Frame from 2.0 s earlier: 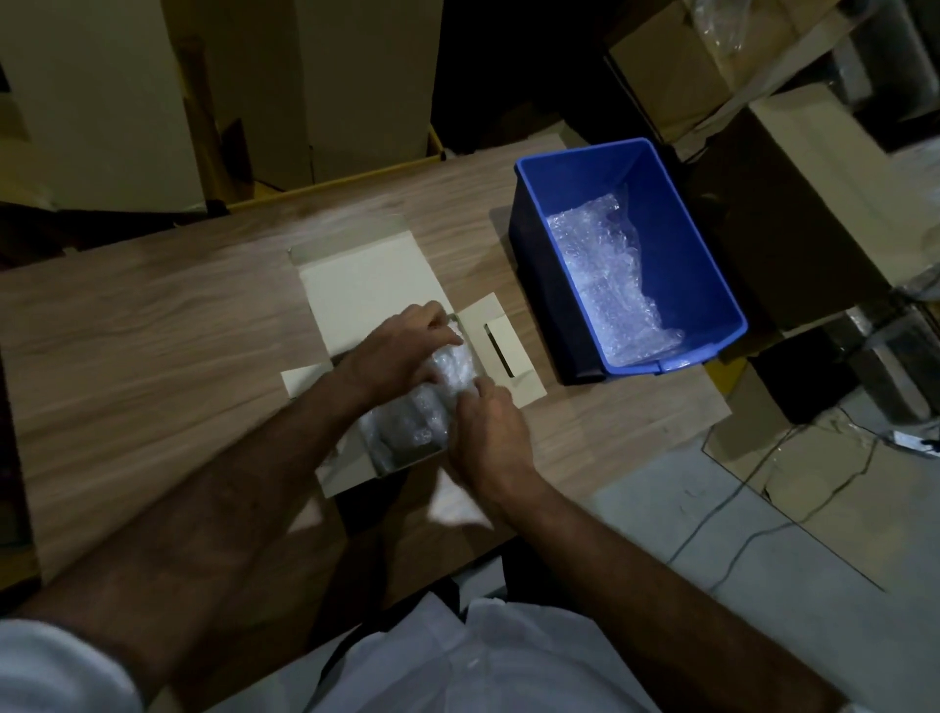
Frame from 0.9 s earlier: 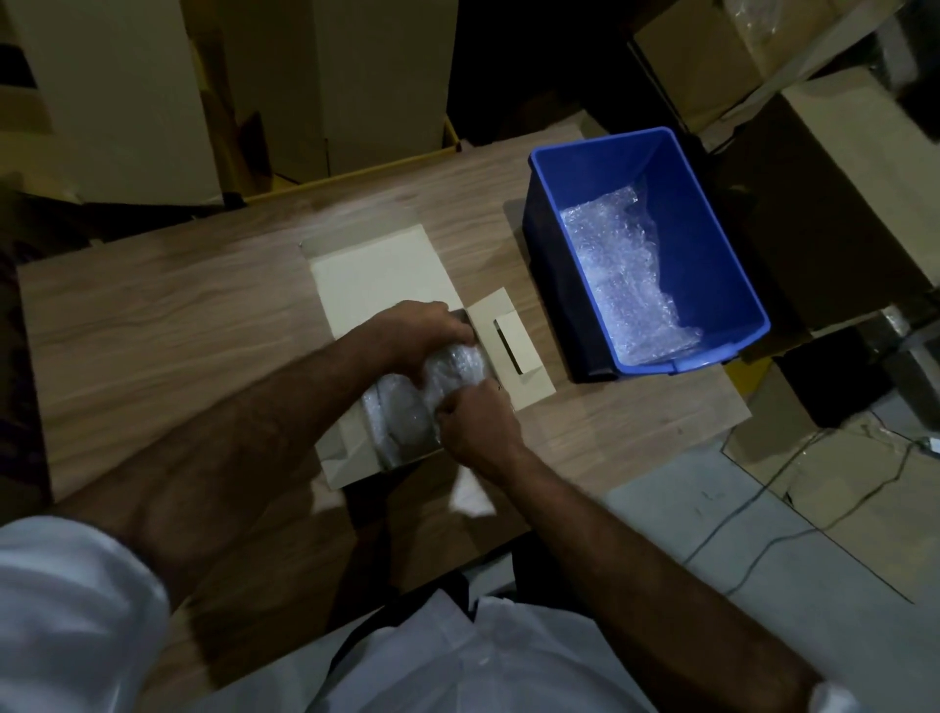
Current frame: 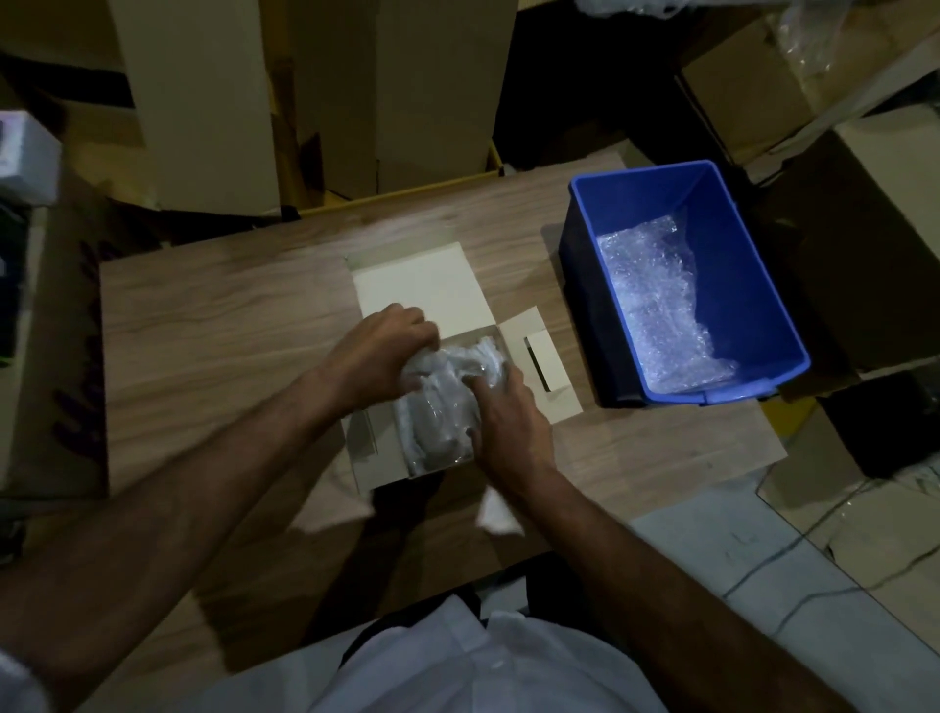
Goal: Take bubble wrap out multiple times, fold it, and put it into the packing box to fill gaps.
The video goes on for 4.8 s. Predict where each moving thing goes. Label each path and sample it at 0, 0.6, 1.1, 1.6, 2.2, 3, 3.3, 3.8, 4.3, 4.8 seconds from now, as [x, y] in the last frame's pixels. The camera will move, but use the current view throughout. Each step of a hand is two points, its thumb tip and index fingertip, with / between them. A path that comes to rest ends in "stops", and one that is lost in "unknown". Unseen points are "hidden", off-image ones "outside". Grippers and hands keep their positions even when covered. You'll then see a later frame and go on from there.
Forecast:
clear bubble wrap sheet: [479, 368] [473, 365] [485, 368] [498, 371] [498, 371] [498, 371] [498, 371] [498, 371] [498, 371] hidden
clear bubble wrap sheet: [658, 307] [658, 307] [658, 307] [658, 307] [659, 296] [691, 300] [678, 311] [678, 314] [713, 302] [603, 311]
left hand: [425, 387]/[434, 347] [414, 443]/[417, 370] [534, 380]/[507, 327] [675, 319]/[649, 276] [644, 320]/[640, 274] [645, 329]/[666, 310] [638, 342]/[664, 326] [658, 363]/[654, 356] [714, 300]/[649, 214] [587, 228]/[594, 195]
right hand: [466, 430]/[468, 376] [451, 433]/[443, 369] [566, 360]/[559, 303] [686, 372]/[684, 299] [688, 338]/[675, 337] [727, 329]/[720, 296] [717, 326]/[699, 298] [725, 308]/[691, 297] [765, 263]/[745, 224] [694, 264]/[676, 197]

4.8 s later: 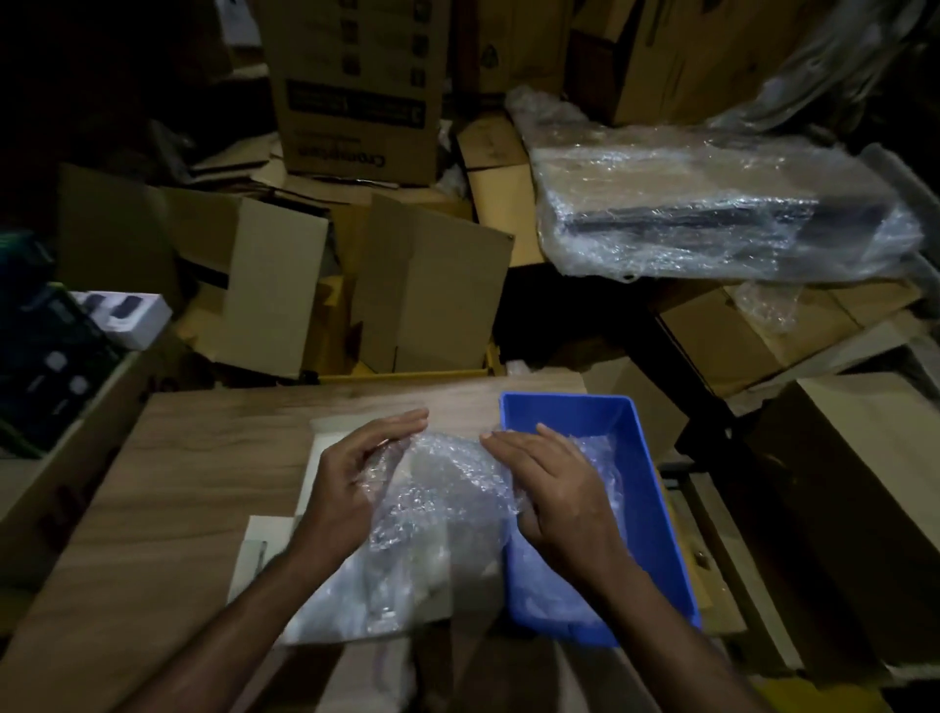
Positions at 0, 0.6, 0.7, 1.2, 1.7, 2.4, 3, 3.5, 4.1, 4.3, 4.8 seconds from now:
clear bubble wrap sheet: [433, 515] [350, 528] [338, 569] [317, 592] [327, 575] [322, 561] [323, 569] [317, 556] [314, 563] [317, 567] [321, 568]
left hand: [410, 446]/[420, 423] [277, 474]/[287, 476] [277, 490]/[294, 504] [228, 528]/[219, 493] [250, 595]/[256, 525] [217, 547]/[239, 517] [298, 536]/[313, 527] [282, 556]/[304, 527] [236, 568]/[232, 511] [235, 558]/[236, 515] [254, 580]/[250, 569]
right hand: [522, 489]/[492, 434] [401, 457]/[382, 479] [363, 522]/[358, 534] [375, 562]/[397, 506] [389, 576]/[397, 515] [359, 545]/[378, 519] [443, 465]/[358, 501] [385, 495]/[365, 494] [410, 525]/[408, 478] [416, 537]/[389, 490] [377, 560]/[390, 551]

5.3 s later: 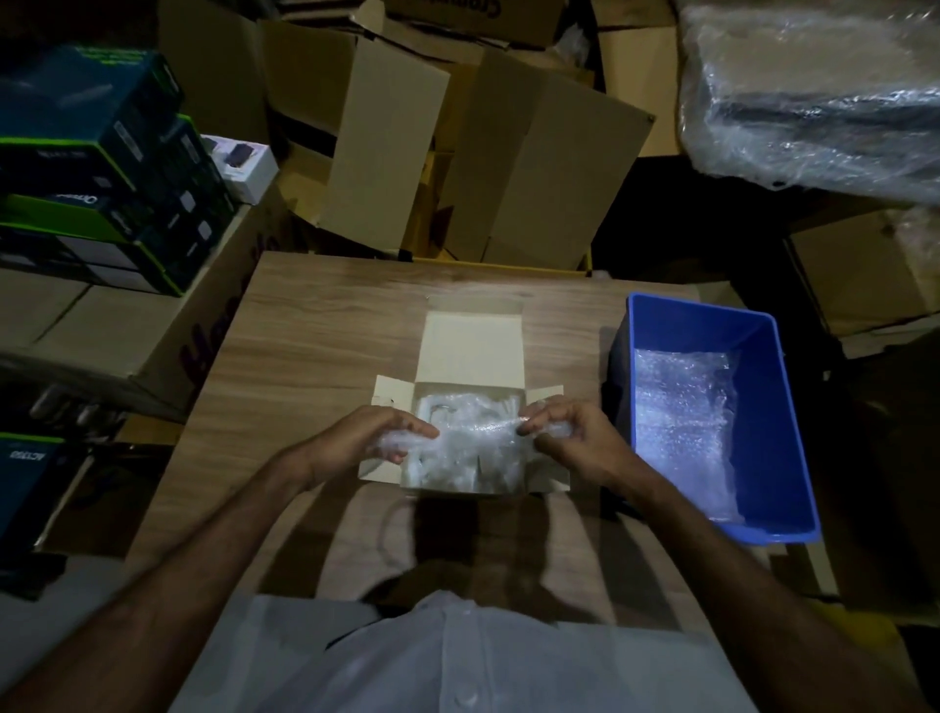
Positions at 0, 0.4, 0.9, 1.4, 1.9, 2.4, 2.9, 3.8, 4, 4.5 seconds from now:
clear bubble wrap sheet: [470, 440] [467, 469] [471, 475] stops
clear bubble wrap sheet: [686, 428] [686, 428] [686, 428] [686, 428] [686, 428] [686, 428] [686, 428] [686, 428] [688, 423] [720, 430]
left hand: [412, 420]/[435, 437] [411, 458]/[425, 454] [417, 468]/[419, 471] [425, 475]/[428, 478] [424, 474]/[455, 397] [422, 453]/[459, 393] [439, 461]/[459, 396] [656, 435]/[647, 400] [649, 428]/[654, 390] [652, 458]/[670, 381]
right hand: [538, 436]/[521, 434] [523, 463]/[508, 457] [514, 476]/[512, 484] [497, 478]/[492, 470] [509, 463]/[496, 402] [503, 448]/[493, 408] [497, 462]/[491, 394] [700, 509]/[691, 445] [686, 485]/[667, 467] [741, 443]/[723, 416]

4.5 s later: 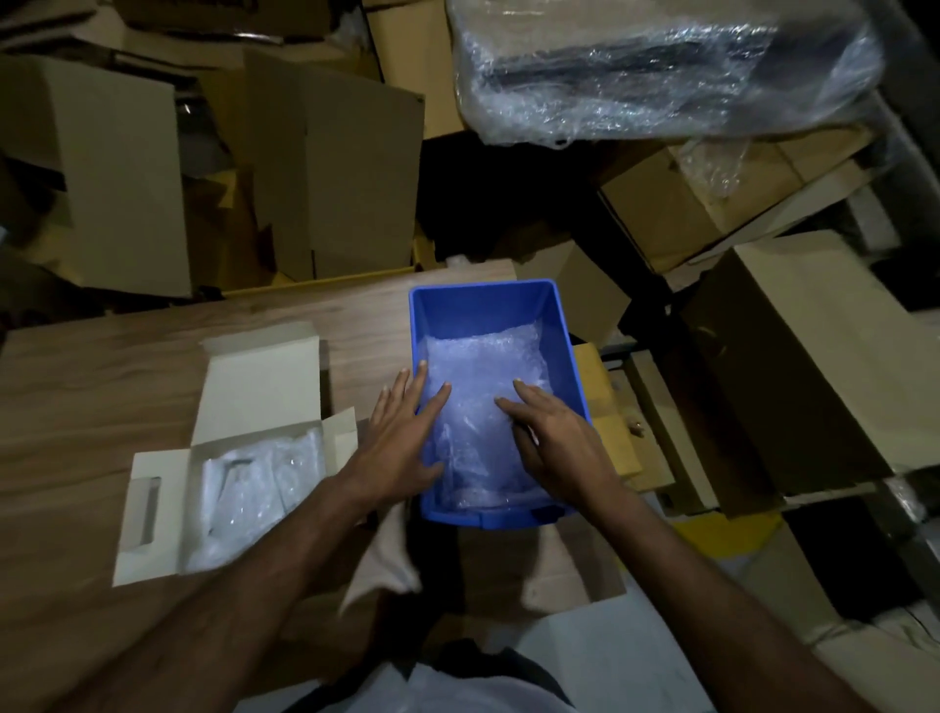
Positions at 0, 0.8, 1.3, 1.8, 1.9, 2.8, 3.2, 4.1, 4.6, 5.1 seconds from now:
clear bubble wrap sheet: [486, 419] [301, 468] [213, 452] [197, 487] [203, 486] [217, 472] [230, 451] [238, 505] [247, 532] [272, 536]
left hand: [447, 461]/[447, 376] [254, 422]/[280, 393] [148, 426]/[194, 441] [112, 468]/[123, 408] [132, 514]/[147, 436] [140, 473]/[88, 402] [165, 514]/[166, 440] [147, 500]/[169, 501] [159, 537]/[163, 530] [205, 561]/[208, 555]
right hand: [516, 424]/[502, 400] [367, 408]/[353, 392] [209, 455]/[276, 424] [220, 476]/[245, 395] [244, 477]/[254, 400] [264, 467]/[296, 377] [275, 475]/[283, 414] [309, 478]/[274, 485] [294, 496]/[277, 493] [302, 527]/[280, 519]

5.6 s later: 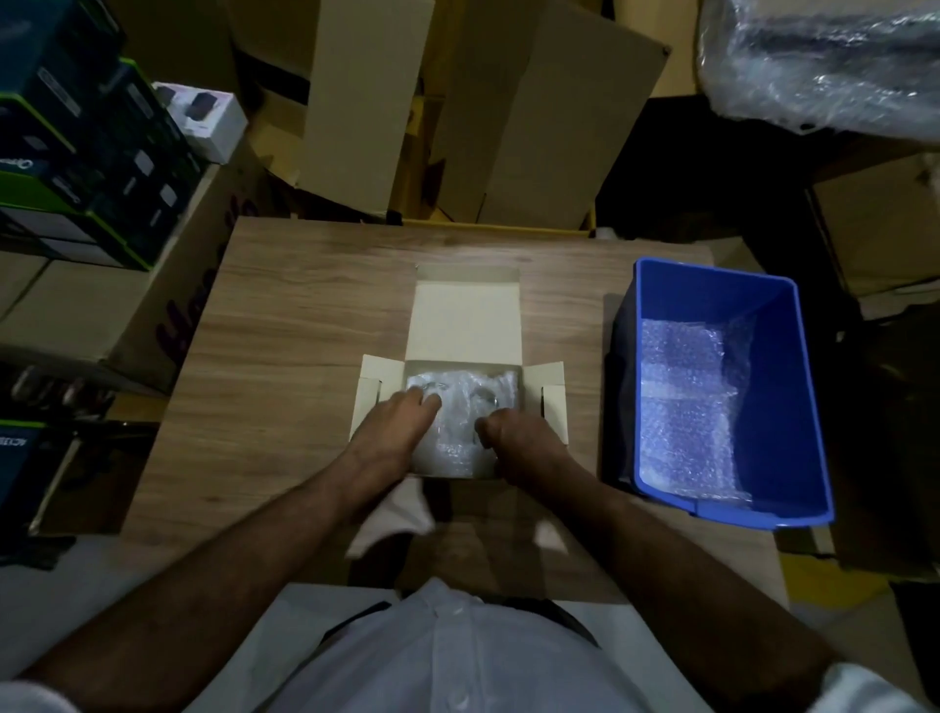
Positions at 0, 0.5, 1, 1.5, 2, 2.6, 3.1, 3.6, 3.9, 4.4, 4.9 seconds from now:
clear bubble wrap sheet: [457, 457] [459, 459] [469, 459] [428, 460] [428, 460] [428, 460] [428, 460] hidden hidden hidden hidden
clear bubble wrap sheet: [687, 416] [687, 416] [687, 416] [687, 416] [675, 411] [679, 408] [724, 400] [574, 366] [480, 368] [464, 418] [467, 416]
left hand: [414, 449]/[433, 409] [432, 455]/[451, 368] [454, 436]/[462, 366] [659, 423]/[646, 371] [647, 407]/[662, 364] [648, 408]/[672, 351] [700, 362]/[717, 347] [543, 319]/[484, 245] [460, 406]/[447, 326] [430, 464]/[427, 389] [448, 441]/[434, 384]
right hand: [497, 454]/[484, 434] [487, 459]/[484, 374] [486, 436]/[495, 364] [692, 445]/[722, 392] [693, 427]/[679, 405] [711, 394]/[705, 384] [761, 375]/[775, 339] [616, 318]/[651, 279] [519, 408]/[530, 320] [501, 466]/[499, 399] [490, 447]/[500, 444]

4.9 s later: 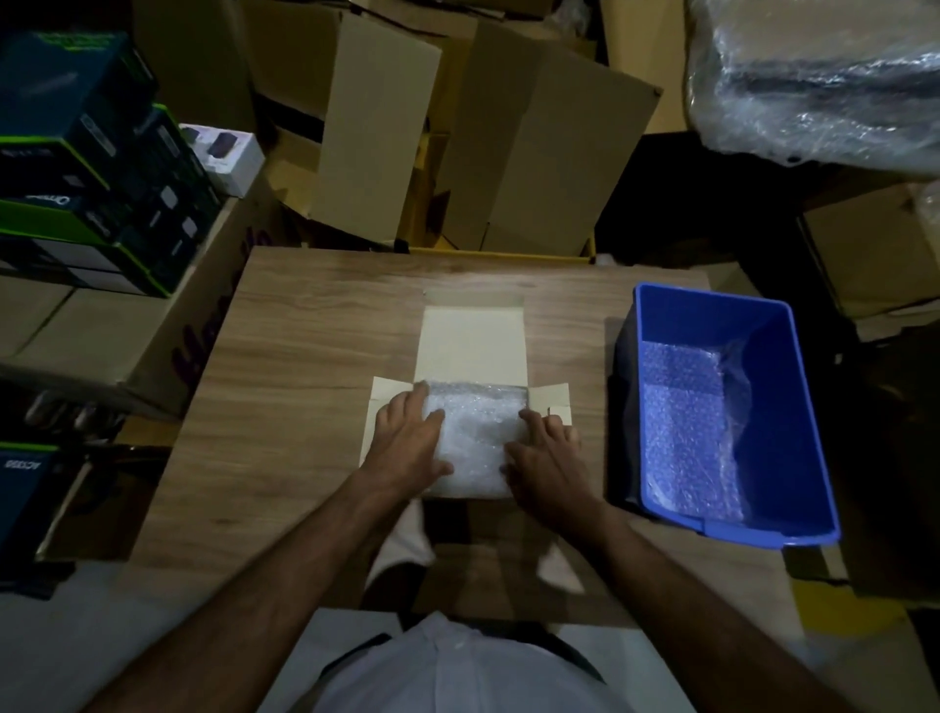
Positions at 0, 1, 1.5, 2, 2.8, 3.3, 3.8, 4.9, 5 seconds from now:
clear bubble wrap sheet: [690, 428] [690, 428] [690, 428] [690, 428] [679, 416] [727, 417] [557, 409] [470, 419] [476, 433]
left hand: [456, 461]/[443, 405] [447, 474]/[449, 391] [489, 447]/[477, 377] [673, 436]/[669, 392] [669, 422]/[670, 382] [678, 455]/[684, 350] [503, 365]/[550, 328] [399, 379]/[370, 336] [398, 390]/[371, 325]
right hand: [498, 466]/[508, 464] [500, 479]/[476, 410] [518, 440]/[515, 385] [702, 476]/[710, 413] [701, 464]/[703, 452] [768, 388]/[765, 355] [610, 377]/[595, 345] [556, 401]/[578, 346] [560, 400]/[560, 348]

